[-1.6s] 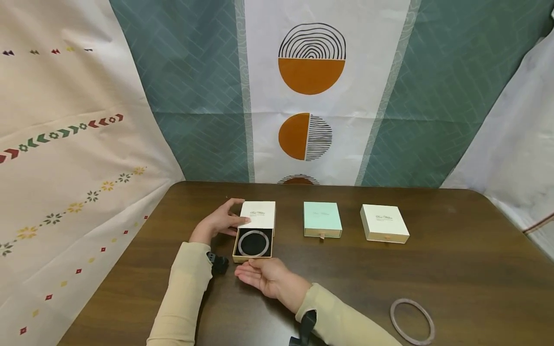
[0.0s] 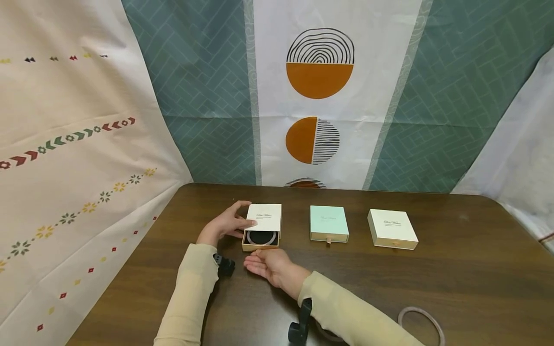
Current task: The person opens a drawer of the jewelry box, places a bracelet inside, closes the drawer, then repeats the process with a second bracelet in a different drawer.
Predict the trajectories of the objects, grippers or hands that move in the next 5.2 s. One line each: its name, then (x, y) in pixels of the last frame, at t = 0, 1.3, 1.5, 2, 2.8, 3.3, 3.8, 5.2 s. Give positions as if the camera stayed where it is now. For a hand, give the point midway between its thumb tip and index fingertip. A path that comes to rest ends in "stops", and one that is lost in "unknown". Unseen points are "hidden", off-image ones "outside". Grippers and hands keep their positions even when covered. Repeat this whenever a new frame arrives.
left hand: (250, 213) (250, 214) (250, 214) (251, 214) (251, 214) (248, 215) (251, 204) (305, 204)
right hand: (251, 254) (253, 241) (254, 240) (254, 239) (252, 240) (258, 237) (272, 228) (327, 242)

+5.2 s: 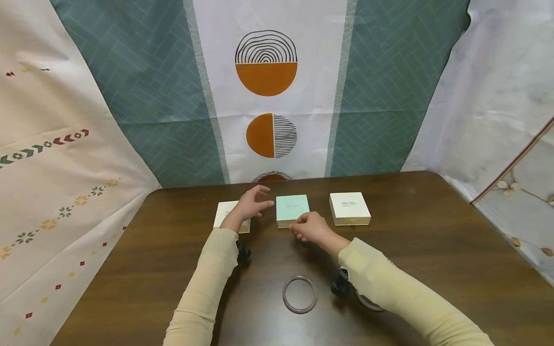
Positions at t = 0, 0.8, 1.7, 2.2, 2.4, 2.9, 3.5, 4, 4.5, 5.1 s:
left hand: (269, 196) (278, 199) (279, 203) stops

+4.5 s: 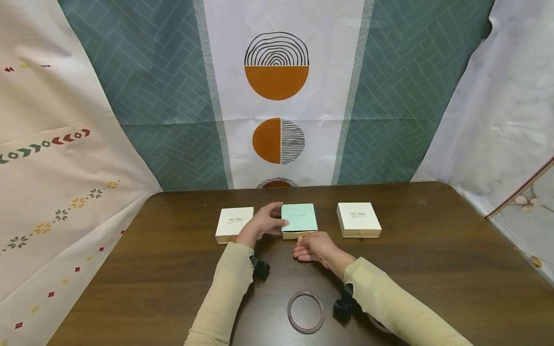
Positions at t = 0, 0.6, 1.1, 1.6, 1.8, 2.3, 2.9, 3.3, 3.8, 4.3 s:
mint green jewelry box with sliding drawer: (299, 220) (299, 221) (299, 222) (299, 226) (299, 227) (300, 230) stops
right hand: (294, 243) (294, 244) (294, 247) (295, 254) (295, 256) (296, 262) (296, 270) (296, 272) stops

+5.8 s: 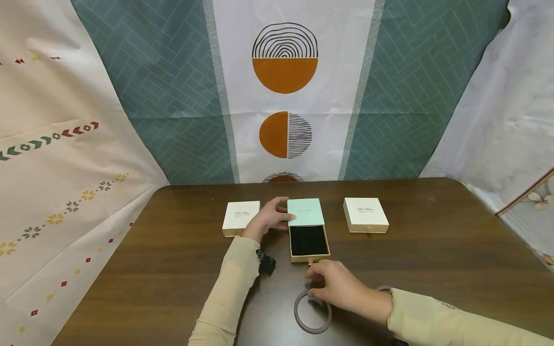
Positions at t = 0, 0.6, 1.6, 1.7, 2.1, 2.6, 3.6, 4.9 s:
gray-purple bangle bracelet: (313, 311) (313, 311) (311, 311) (310, 311) (313, 312) (319, 312) (322, 308) (318, 298)
right hand: (305, 288) (307, 296) (309, 295) (309, 295) (314, 295) (317, 295) (323, 294) (321, 287)

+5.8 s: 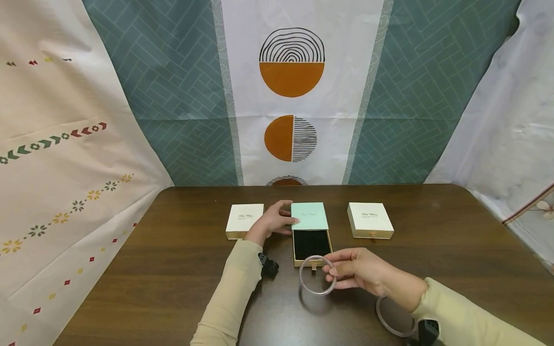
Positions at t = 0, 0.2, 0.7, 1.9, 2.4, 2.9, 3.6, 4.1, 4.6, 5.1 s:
gray-purple bangle bracelet: (318, 275) (317, 268) (315, 254) (313, 245) stops
right hand: (323, 267) (323, 261) (322, 247) (322, 240) (321, 240) (322, 241) (323, 241) stops

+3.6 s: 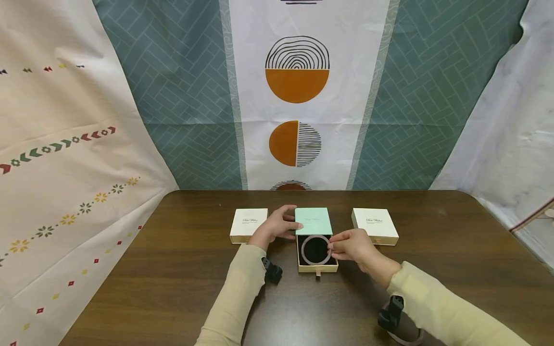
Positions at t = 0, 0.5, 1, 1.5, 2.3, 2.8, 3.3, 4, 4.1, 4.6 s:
right hand: (327, 246) (329, 244) (331, 244) (331, 247) (322, 271) (314, 288) (311, 289) (312, 281) (311, 281) (309, 275)

